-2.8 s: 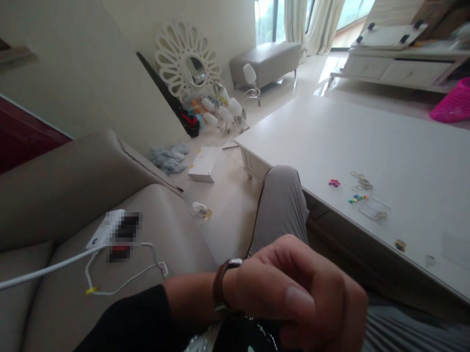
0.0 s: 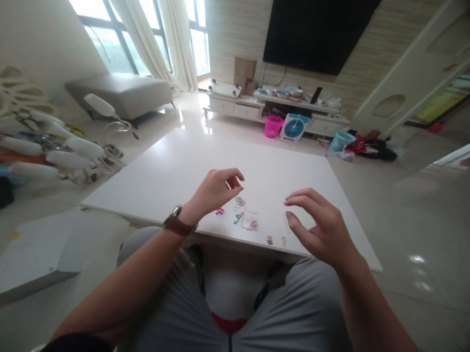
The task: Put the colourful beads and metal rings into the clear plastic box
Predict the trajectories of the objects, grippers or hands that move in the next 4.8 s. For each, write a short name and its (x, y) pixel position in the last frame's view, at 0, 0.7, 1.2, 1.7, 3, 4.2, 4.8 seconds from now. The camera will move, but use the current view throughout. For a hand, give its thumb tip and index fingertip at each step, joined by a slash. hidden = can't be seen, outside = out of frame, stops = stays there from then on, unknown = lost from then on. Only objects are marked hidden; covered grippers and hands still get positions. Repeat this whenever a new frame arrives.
left hand: (241, 187)/(243, 183) (228, 197)/(230, 198) (234, 202)/(237, 202) (239, 205)/(240, 209) (245, 202)/(245, 202) (229, 203)/(236, 203) (230, 203)/(228, 207)
right hand: (288, 211)/(284, 206) (267, 227)/(265, 229) (261, 225)/(256, 224) (267, 221)/(263, 220) (260, 220)/(257, 221) (257, 227)/(255, 226) (258, 227)/(255, 226)

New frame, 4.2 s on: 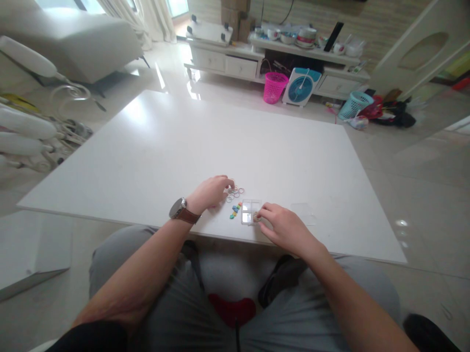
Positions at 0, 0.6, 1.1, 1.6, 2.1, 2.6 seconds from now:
small metal ring: hidden hidden (240, 191) (257, 204) stops
left hand: (224, 192)/(233, 191) (225, 191)/(223, 196) (238, 193)/(239, 196) (257, 206)/(256, 205) (256, 208)/(257, 205) (250, 205)/(255, 202)
right hand: (261, 223)/(257, 221) (261, 224)/(258, 222) (262, 220)/(257, 217) (260, 208)/(256, 206) (260, 208)/(257, 210) (264, 207)/(258, 208)

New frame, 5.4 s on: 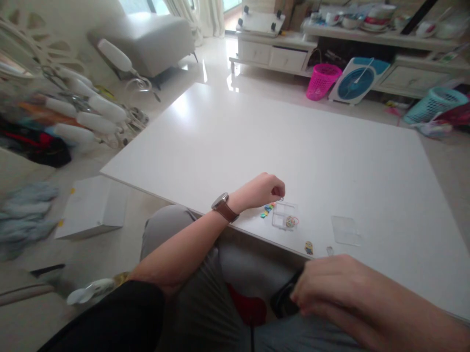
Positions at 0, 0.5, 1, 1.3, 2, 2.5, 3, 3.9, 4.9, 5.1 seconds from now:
small metal ring: (281, 199) (280, 203) (281, 204) (282, 205) (281, 209) stops
left hand: (276, 196)/(281, 200) (274, 200)/(275, 207) (275, 200)/(277, 206) (276, 201)/(278, 207) (278, 202)/(280, 208) (258, 186)/(263, 187) (258, 194)/(259, 197) (269, 188)/(272, 193) (252, 182)/(256, 182) (249, 189)/(256, 191)
right hand: (304, 305)/(297, 317) (303, 240)/(298, 236) (296, 241)/(288, 233) (298, 240)/(289, 231) (301, 235)/(296, 231) stops

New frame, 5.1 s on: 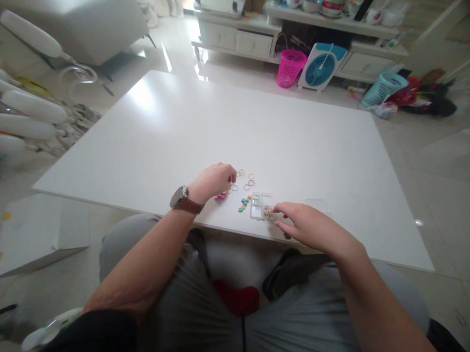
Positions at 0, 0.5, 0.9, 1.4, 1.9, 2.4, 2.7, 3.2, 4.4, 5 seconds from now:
silver metal ring: (235, 188) (233, 187) (235, 186) (233, 189) (245, 192) (258, 196) (257, 200) stops
pale metal ring: (235, 172) (235, 172) (235, 172) (235, 172) (235, 172) (235, 172) (235, 172) (235, 172) (237, 178) (253, 182)
left hand: (225, 184)/(233, 186) (223, 189)/(230, 190) (233, 184)/(233, 186) (225, 191)/(228, 195) (224, 192)/(227, 194) (255, 194)/(256, 197) (255, 193)/(258, 195) (226, 173)/(232, 171) (232, 179)/(233, 184) (251, 181)/(254, 184)
right hand: (277, 222)/(273, 218) (277, 222)/(272, 218) (277, 223)/(273, 218) (278, 223)/(274, 218) (277, 222)/(273, 217) (279, 223)/(274, 219) (280, 223)/(275, 220) (289, 227)/(288, 232) (279, 221)/(285, 230) (278, 214)/(280, 219)

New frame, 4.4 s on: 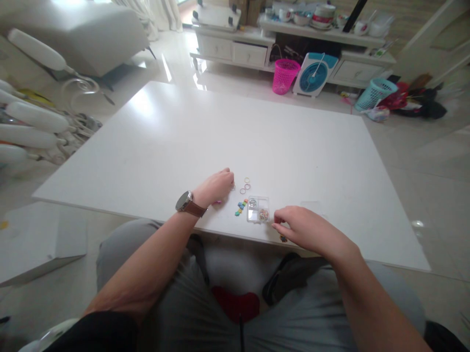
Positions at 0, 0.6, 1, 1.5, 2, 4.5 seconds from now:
pale metal ring: (233, 182) (247, 187) (264, 197) stops
left hand: (229, 183)/(230, 188) (247, 185)/(250, 188) (265, 198)/(263, 197) (267, 202)/(264, 199) (269, 201)/(265, 201) (273, 196)/(270, 197)
right hand: (274, 223)/(281, 233) (273, 217)/(275, 222) (268, 203)/(264, 199) (268, 202)/(267, 205) (269, 201)/(267, 203) unknown

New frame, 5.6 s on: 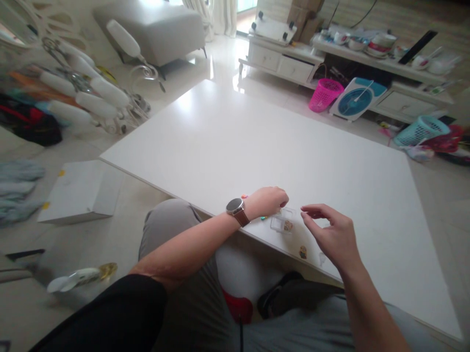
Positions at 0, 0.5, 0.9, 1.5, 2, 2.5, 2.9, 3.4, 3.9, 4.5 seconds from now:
left hand: (279, 205)/(281, 208) (289, 212)/(286, 215) (290, 222)/(285, 224) (289, 223)/(284, 225) (290, 224)/(285, 226) (290, 224)/(285, 226) (290, 223)/(285, 225) (290, 224)/(284, 226) stops
right hand: (304, 214)/(302, 211) (274, 236)/(275, 214) (253, 263)/(255, 221) (258, 259)/(257, 225) (259, 257)/(257, 224) (260, 255)/(257, 226) (260, 254)/(256, 227) (258, 253)/(254, 227) (250, 242)/(250, 216) (251, 239)/(249, 222)

